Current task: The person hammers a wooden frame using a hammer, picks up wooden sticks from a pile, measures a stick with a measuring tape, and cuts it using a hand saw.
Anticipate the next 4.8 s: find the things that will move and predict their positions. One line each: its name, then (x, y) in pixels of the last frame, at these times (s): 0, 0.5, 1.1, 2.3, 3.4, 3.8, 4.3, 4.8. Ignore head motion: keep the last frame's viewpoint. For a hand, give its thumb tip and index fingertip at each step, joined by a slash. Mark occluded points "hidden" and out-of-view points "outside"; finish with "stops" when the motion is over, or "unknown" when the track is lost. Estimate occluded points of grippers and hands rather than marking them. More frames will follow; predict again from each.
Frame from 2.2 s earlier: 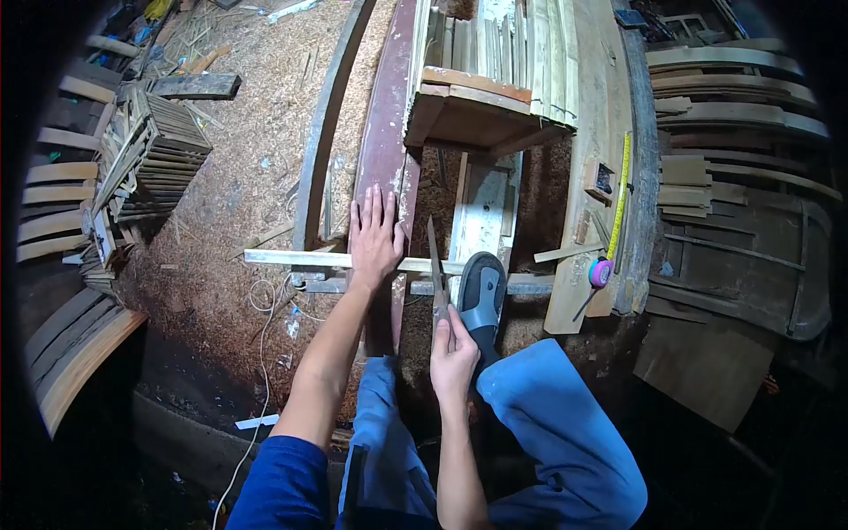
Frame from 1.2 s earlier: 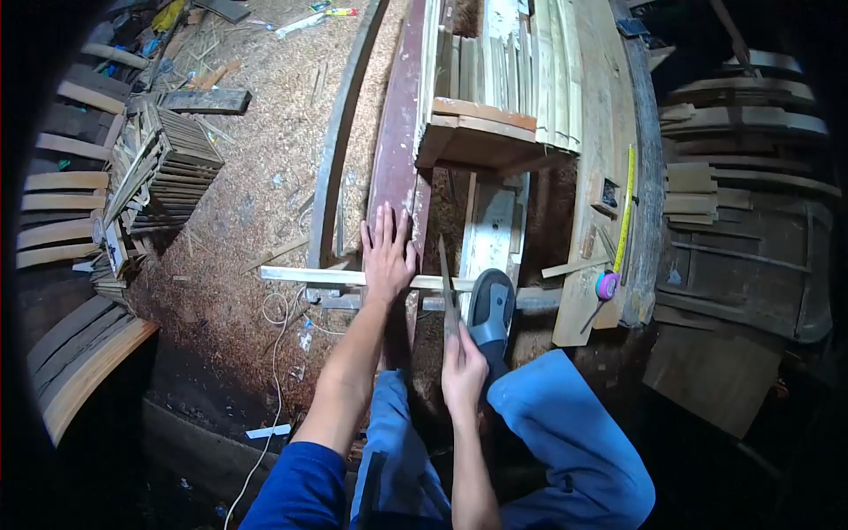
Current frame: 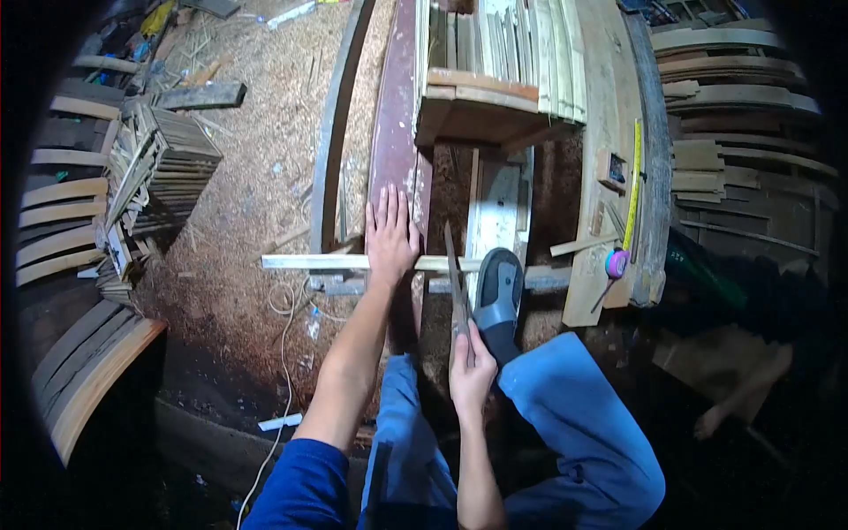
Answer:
hand saw: (456, 286) (452, 256) (453, 254) (462, 292) (455, 265) (459, 281) (460, 295) (450, 267)
right hand: (461, 333)/(468, 318) (454, 289)/(463, 275) (456, 285)/(460, 273) (473, 340)/(479, 324) (461, 290)/(465, 279) (474, 318)/(476, 307) (470, 349)/(475, 331) (448, 315)/(456, 301)

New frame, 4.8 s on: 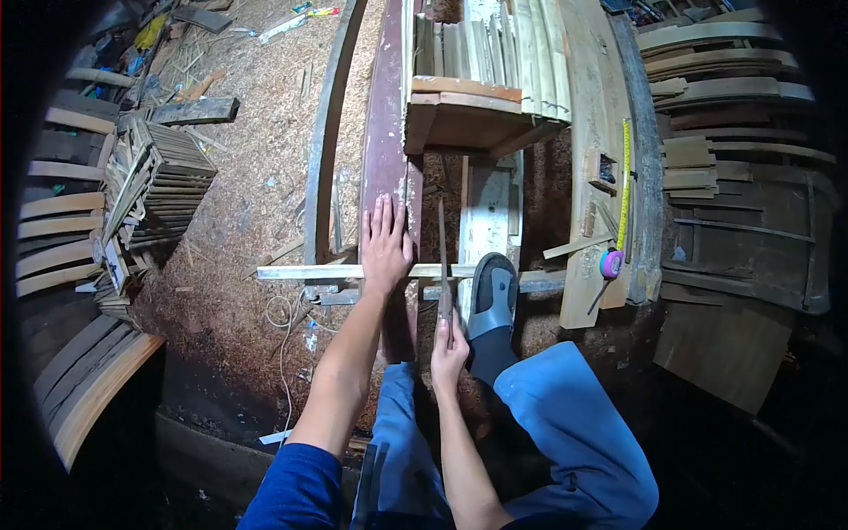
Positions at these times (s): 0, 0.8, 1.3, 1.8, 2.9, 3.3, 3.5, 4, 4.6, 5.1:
hand saw: (444, 273) (445, 263) (449, 273) (447, 270) (452, 284) stops
left hand: (405, 234)/(400, 201) (410, 232)/(400, 201) (407, 224)/(394, 195) (408, 237)/(403, 203) (423, 272)/(421, 253) (421, 271)/(422, 267) (413, 260)/(411, 244) (407, 247)/(405, 213) stops
right hand: (443, 321)/(451, 308) (447, 308)/(459, 293) (455, 318)/(463, 298) (452, 313)/(459, 297) (458, 339)/(465, 321) stops

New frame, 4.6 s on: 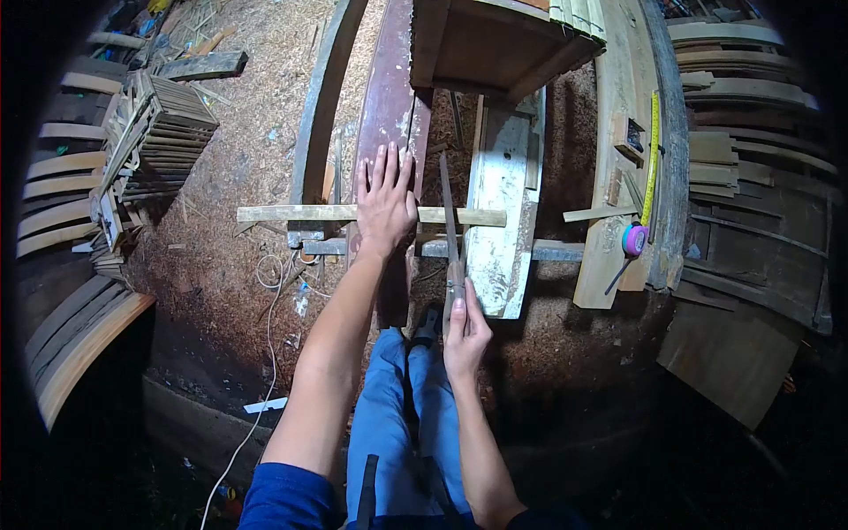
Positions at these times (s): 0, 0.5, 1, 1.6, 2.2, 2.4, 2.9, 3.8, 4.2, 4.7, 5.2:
hand saw: (453, 238) (450, 233) (451, 237) (446, 222) (446, 220) (448, 215) (448, 217) (447, 221) (447, 221) (446, 216) (447, 245)
right hand: (459, 301)/(468, 280) (455, 296)/(465, 277) (455, 298)/(463, 281) (447, 284)/(458, 266) (447, 280)/(457, 262) (448, 275)/(460, 258) (449, 276)/(462, 257) (448, 280)/(461, 262) (446, 283)/(459, 263) (447, 272)/(459, 254) (447, 306)/(458, 287)

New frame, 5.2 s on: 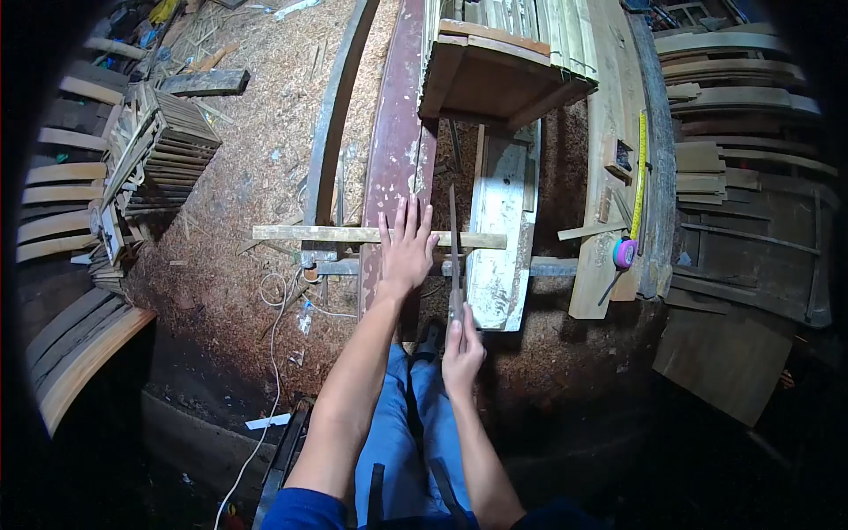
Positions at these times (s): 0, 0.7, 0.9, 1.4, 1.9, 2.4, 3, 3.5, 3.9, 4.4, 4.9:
hand saw: (454, 265) (454, 264) (454, 243) (454, 253) (453, 255) (456, 267) (454, 259) (456, 240) (455, 257) (457, 246) (459, 255)
right hand: (456, 321)/(465, 303) (454, 318)/(464, 299) (457, 302)/(465, 284) (455, 306)/(464, 286) (450, 313)/(460, 293) (460, 324)/(469, 306) (452, 314)/(460, 294) (457, 293)/(466, 275) (457, 313)/(465, 293) (462, 302)/(468, 282) (464, 305)/(472, 287)

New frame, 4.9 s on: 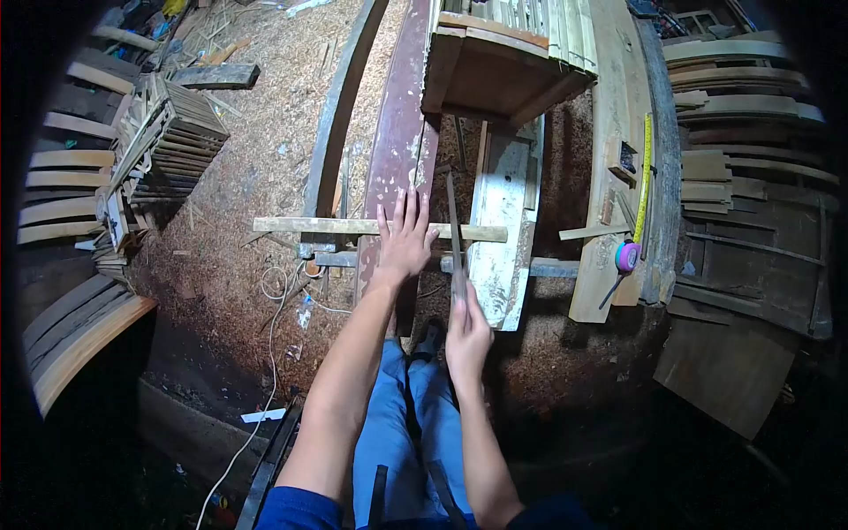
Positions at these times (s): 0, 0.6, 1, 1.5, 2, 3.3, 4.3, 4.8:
hand saw: (456, 248) (455, 244) (455, 244) (455, 253) (454, 239) (511, 222) (523, 189) (523, 189)
long pale wooden stick: (380, 228) (380, 229) (380, 228) (380, 228) (381, 228) (380, 250) stops
right hand: (459, 299)/(468, 281) (459, 292)/(468, 273) (460, 291)/(468, 276) (459, 305)/(466, 287) (460, 290)/(467, 273) (496, 277)/(512, 252) (505, 228)/(510, 204) (495, 242)/(520, 218)

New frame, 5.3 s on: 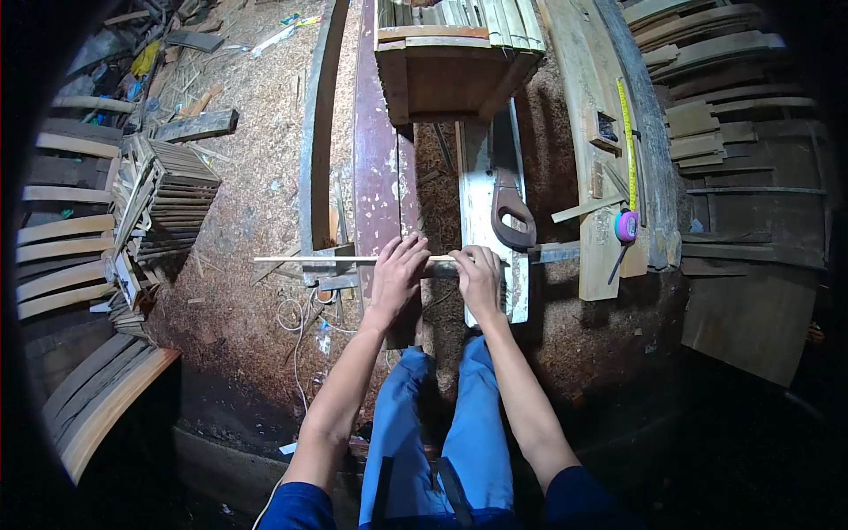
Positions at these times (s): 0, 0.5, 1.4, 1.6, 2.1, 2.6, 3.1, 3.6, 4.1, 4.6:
long pale wooden stick: (379, 258) (384, 251) (402, 264) stops
pink tape measure with yellow blade: (627, 225) (627, 225) (627, 225) (627, 225) (626, 224) (616, 229) (619, 238) (613, 264) (517, 306) (476, 287)
short flat wooden strip: (587, 208) (587, 208) (587, 208) (587, 208) (587, 208) (603, 206) (610, 212) stops
left hand: (419, 267)/(427, 251) (430, 268)/(434, 252) (463, 274)/(470, 258) (505, 269)/(516, 255) (586, 246)/(594, 230) (579, 228)/(584, 218) (593, 241)/(593, 230) (581, 250)/(593, 234) (428, 328)/(441, 314) (368, 305)/(373, 268)
right hand: (455, 265)/(454, 253) (465, 268)/(462, 255) (501, 272)/(505, 259) (544, 266)/(551, 253) (620, 231)/(634, 218) (614, 227)/(636, 208) (620, 234)/(640, 220) (615, 262)/(636, 246) (513, 319)/(525, 294) (464, 303)/(463, 277)

